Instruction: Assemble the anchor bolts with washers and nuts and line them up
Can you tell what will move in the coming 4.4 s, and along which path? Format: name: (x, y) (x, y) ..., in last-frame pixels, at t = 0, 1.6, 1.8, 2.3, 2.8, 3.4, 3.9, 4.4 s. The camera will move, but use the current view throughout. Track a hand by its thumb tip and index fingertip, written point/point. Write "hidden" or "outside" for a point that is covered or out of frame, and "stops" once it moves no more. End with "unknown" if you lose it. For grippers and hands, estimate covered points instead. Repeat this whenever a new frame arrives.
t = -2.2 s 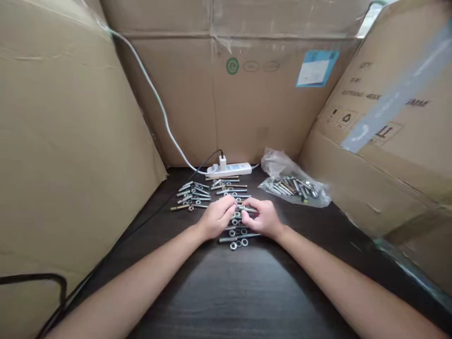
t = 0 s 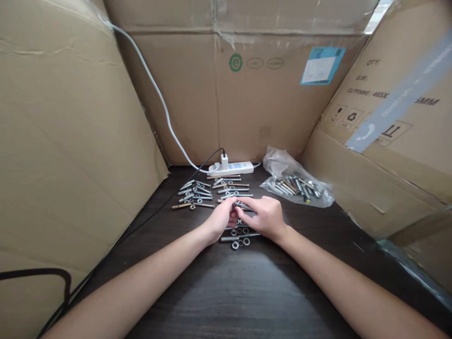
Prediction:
silver anchor bolt: (244, 206) (245, 207) (245, 208) (244, 208) (248, 208) (240, 206) (208, 217) (198, 214)
silver expansion sleeve: hidden hidden hidden hidden hidden (228, 206) (186, 214) (182, 212)
left hand: (238, 197)/(235, 209) (237, 200)/(237, 205) (238, 202)/(238, 206) (238, 200)/(236, 206) (248, 203)/(241, 210) (223, 206)/(221, 211) (184, 215)/(181, 217) (180, 214)/(179, 214)
right hand: (239, 208)/(236, 201) (240, 209)/(236, 202) (239, 209)/(236, 202) (238, 209)/(240, 207) (240, 207)/(245, 207) (239, 210)/(243, 211) (213, 219)/(216, 219) (202, 214)/(207, 214)

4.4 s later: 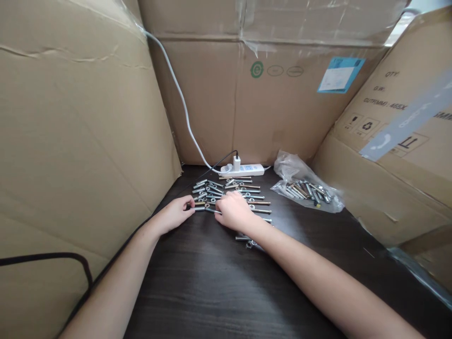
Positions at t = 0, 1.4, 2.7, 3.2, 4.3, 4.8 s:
left hand: (197, 211)/(195, 210) (204, 218)/(208, 218) (204, 212)/(201, 219) (207, 212)/(200, 226) (213, 208)/(199, 217) (214, 210)/(199, 217)
right hand: (217, 212)/(221, 212) (288, 210)/(288, 217) (286, 212)/(286, 219) (318, 197)/(317, 198) (317, 200)/(320, 204) (326, 195)/(328, 197)

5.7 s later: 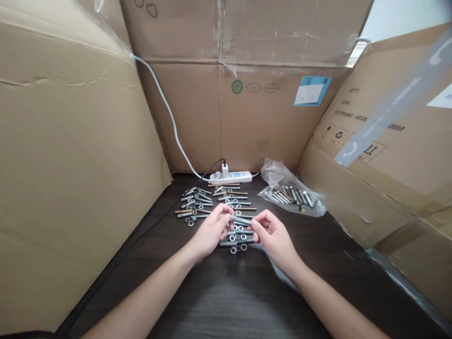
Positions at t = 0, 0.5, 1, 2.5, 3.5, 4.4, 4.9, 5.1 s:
silver sleeved anchor bolt with nut: (242, 220) (237, 217) (239, 225) (246, 231) stops
left hand: (232, 215)/(234, 217) (233, 220)/(234, 214) (232, 226)/(236, 224) (235, 228)/(238, 231) (234, 228)/(240, 226) (232, 229)/(241, 228) (234, 231)/(236, 238) (234, 231)/(240, 230)
right hand: (250, 221)/(253, 226) (242, 220)/(238, 223) (242, 229)/(235, 222) (240, 235)/(238, 229) stops

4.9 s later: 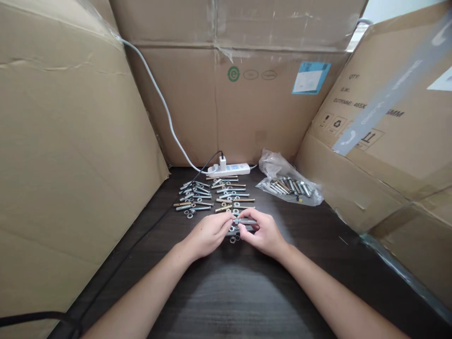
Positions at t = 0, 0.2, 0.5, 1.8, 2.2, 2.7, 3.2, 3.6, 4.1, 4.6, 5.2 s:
left hand: (233, 221)/(234, 228) (233, 221)/(239, 220) (233, 222)/(239, 223) (233, 222)/(240, 221) (232, 222)/(241, 223) (234, 222)/(239, 227) (233, 223)/(240, 222) (233, 223)/(238, 225) (233, 223)/(236, 225) (234, 224)/(240, 225) (234, 223)/(239, 221)

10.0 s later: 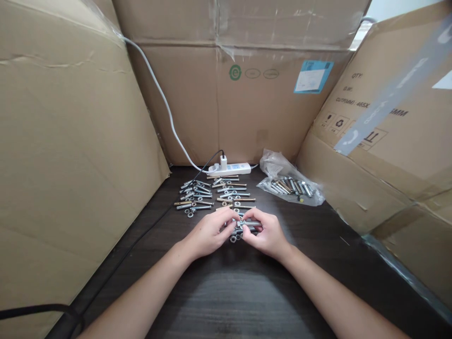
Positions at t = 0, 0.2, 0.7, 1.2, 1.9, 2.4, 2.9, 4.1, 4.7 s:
left hand: (235, 223)/(240, 227) (236, 223)/(238, 232) (238, 226)/(234, 233) (235, 216)/(236, 225) (233, 216)/(235, 232) (233, 216)/(234, 229) (234, 216)/(234, 228) (238, 212)/(231, 222) (238, 216)/(235, 223)
right hand: (244, 229)/(242, 223) (244, 229)/(242, 224) (243, 229)/(242, 224) (244, 225)/(241, 220) (239, 225)/(233, 219) (239, 224)/(234, 217) (239, 224)/(235, 218) (246, 223)/(240, 222) (240, 223)/(234, 220)

